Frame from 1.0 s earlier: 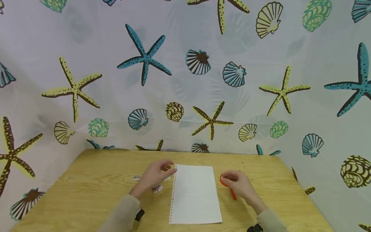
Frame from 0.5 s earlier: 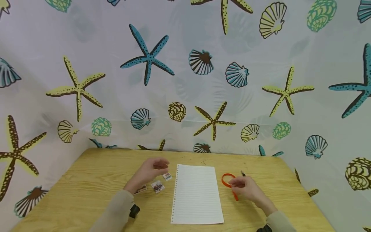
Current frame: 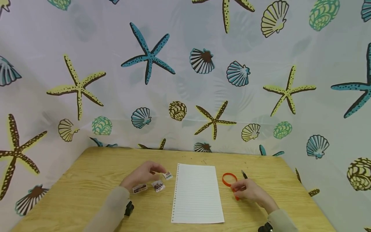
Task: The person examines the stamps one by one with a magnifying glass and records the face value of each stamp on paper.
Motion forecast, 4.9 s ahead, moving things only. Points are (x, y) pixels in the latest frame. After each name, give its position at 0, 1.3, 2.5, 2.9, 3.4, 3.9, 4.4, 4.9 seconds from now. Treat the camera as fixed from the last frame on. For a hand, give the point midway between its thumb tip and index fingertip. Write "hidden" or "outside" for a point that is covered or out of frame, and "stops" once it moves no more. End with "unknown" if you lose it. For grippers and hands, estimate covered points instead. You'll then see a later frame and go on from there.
red magnifying glass: (231, 182) (228, 183) (228, 183) (226, 181) (218, 179) (210, 176) (202, 177) (193, 179)
left hand: (156, 168) (153, 177) stops
right hand: (218, 183) (217, 185) (216, 184) (215, 183) (209, 181) (202, 179) (195, 180) (188, 181)

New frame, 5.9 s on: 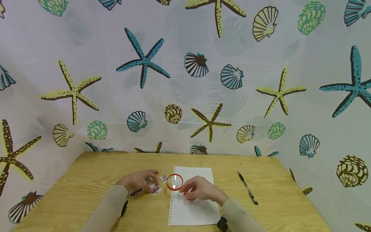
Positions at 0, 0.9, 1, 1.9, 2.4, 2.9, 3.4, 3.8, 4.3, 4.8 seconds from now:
red magnifying glass: (177, 185) (167, 190) (166, 191) (165, 194) (165, 193) (165, 193) (165, 193) (168, 192) (181, 185) (189, 182)
right hand: (174, 187) (166, 191) (166, 192) (165, 193) (166, 192) (166, 192) (166, 192) (167, 193) (175, 188) (182, 186)

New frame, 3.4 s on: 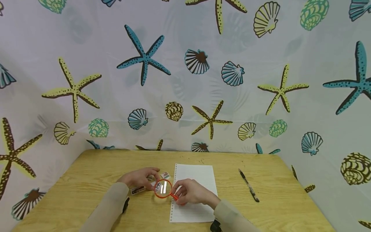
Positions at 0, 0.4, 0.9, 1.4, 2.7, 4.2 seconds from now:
red magnifying glass: (166, 191) (169, 190) (181, 183) (190, 180) (215, 179) (225, 181)
left hand: (150, 179) (150, 179) (150, 178) (154, 172) (170, 173) (173, 180)
right hand: (166, 190) (168, 191) (175, 186) (182, 184) (202, 182) (211, 182)

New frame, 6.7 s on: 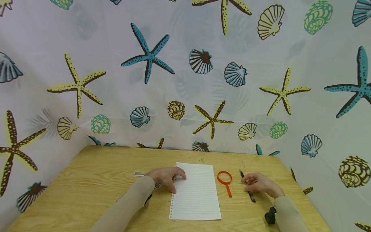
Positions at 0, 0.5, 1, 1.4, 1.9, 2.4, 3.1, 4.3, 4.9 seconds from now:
black pen: (248, 186) (249, 184) (248, 183) (248, 184) (246, 182) (238, 179) (228, 182) (212, 169) (211, 168)
right hand: (227, 177) (227, 178) (227, 177) (226, 176) (225, 173) (218, 171) (206, 174) (191, 170) (186, 165)

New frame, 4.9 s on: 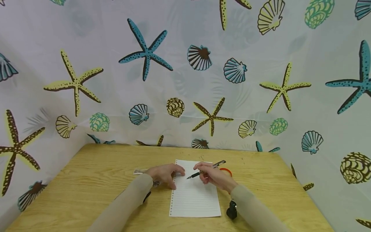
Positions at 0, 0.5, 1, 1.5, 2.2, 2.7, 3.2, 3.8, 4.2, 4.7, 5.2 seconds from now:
black pen: (206, 169) (202, 167) (199, 169) (199, 169) (197, 172) stops
right hand: (186, 163) (179, 165) (177, 169) (177, 170) (176, 172) stops

